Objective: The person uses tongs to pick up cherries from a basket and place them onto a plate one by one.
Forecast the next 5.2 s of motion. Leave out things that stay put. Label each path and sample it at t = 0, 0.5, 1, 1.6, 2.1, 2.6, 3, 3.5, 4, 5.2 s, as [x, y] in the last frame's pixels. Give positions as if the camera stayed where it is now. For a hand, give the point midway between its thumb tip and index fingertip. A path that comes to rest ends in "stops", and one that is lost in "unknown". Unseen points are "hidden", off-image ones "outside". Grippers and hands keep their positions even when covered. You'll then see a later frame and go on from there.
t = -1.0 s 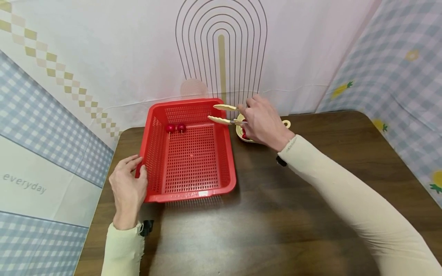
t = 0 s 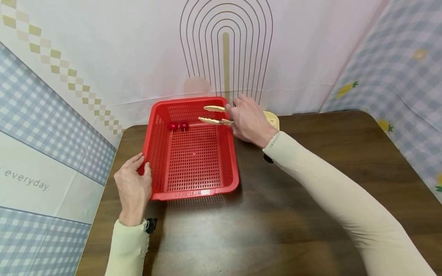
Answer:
yellow tongs: [224, 117] [219, 117] [211, 118] [206, 120] [205, 121] [201, 121] [201, 122] [201, 123] [200, 125] [210, 121]
red cherry: [184, 126] [184, 126] [184, 126] [184, 126] [184, 126] [184, 126] [184, 126] [184, 126] [184, 125] [192, 120]
right hand: [232, 115] [226, 115] [220, 117] [216, 119] [217, 119] [212, 119] [212, 119] [211, 121] [210, 123] [219, 119]

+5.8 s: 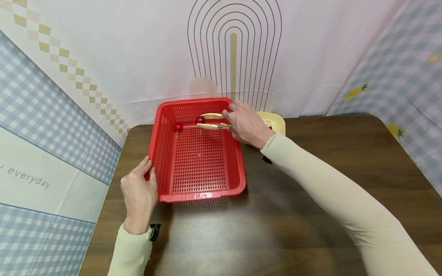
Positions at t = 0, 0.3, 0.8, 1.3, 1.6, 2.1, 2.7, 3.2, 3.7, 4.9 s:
yellow tongs: [221, 122] [226, 121] [234, 122] [244, 121] [250, 120] [261, 119] [273, 121] [285, 124] [287, 128] [284, 130]
red cherry: [200, 120] [204, 119] [211, 118] [219, 116] [225, 114] [234, 110] [246, 110] [259, 114] [265, 119] [263, 123]
right hand: [228, 121] [233, 121] [241, 122] [252, 122] [258, 121] [267, 120] [281, 121] [292, 126] [296, 130] [291, 130]

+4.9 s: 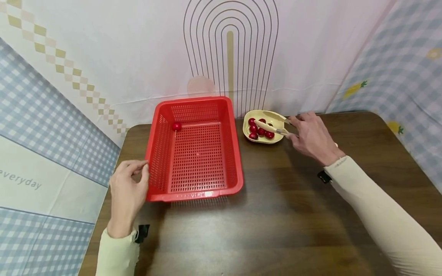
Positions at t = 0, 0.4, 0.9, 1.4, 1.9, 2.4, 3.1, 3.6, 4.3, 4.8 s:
yellow tongs: [282, 128] [277, 127] [265, 120] [246, 114] [227, 114] [212, 114] [205, 115] [199, 118] [193, 121] [189, 124]
left hand: [149, 163] [154, 152] stops
right hand: [289, 128] [284, 126] [271, 118] [253, 114] [232, 113] [218, 115] [213, 114] [209, 117] [203, 119] [200, 122]

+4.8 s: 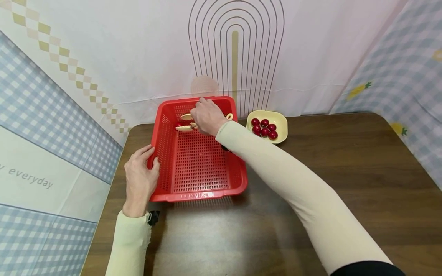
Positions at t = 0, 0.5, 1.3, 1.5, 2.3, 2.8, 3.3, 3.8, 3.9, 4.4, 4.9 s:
yellow tongs: [193, 124] [190, 125] [190, 126] [190, 126] [194, 124] [198, 123] [202, 122] [208, 122] [209, 122] [216, 121] [226, 123]
red cherry: [178, 126] [178, 126] [179, 125] [179, 124] [182, 122] [185, 122] [187, 122] [190, 121] [191, 121] [197, 120] [205, 120]
right hand: [203, 122] [200, 123] [199, 124] [200, 123] [205, 121] [210, 120] [214, 119] [218, 120] [219, 120] [226, 120] [233, 122]

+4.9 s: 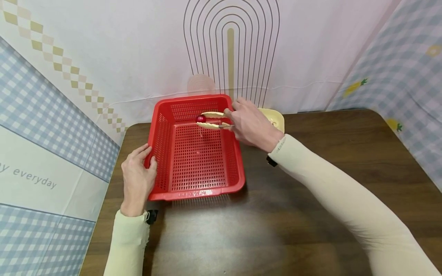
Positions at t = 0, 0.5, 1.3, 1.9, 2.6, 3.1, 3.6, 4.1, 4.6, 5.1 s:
yellow tongs: [222, 122] [233, 123] [246, 124] [255, 125] [268, 128] [276, 128] [284, 130] stops
red cherry: [201, 119] [209, 119] [220, 118] [229, 116] [240, 114] [249, 113] [259, 111] [261, 114] [261, 115] [264, 118]
right hand: [229, 120] [240, 123] [254, 126] [264, 126] [276, 127] [283, 129] [289, 128] [290, 132] stops

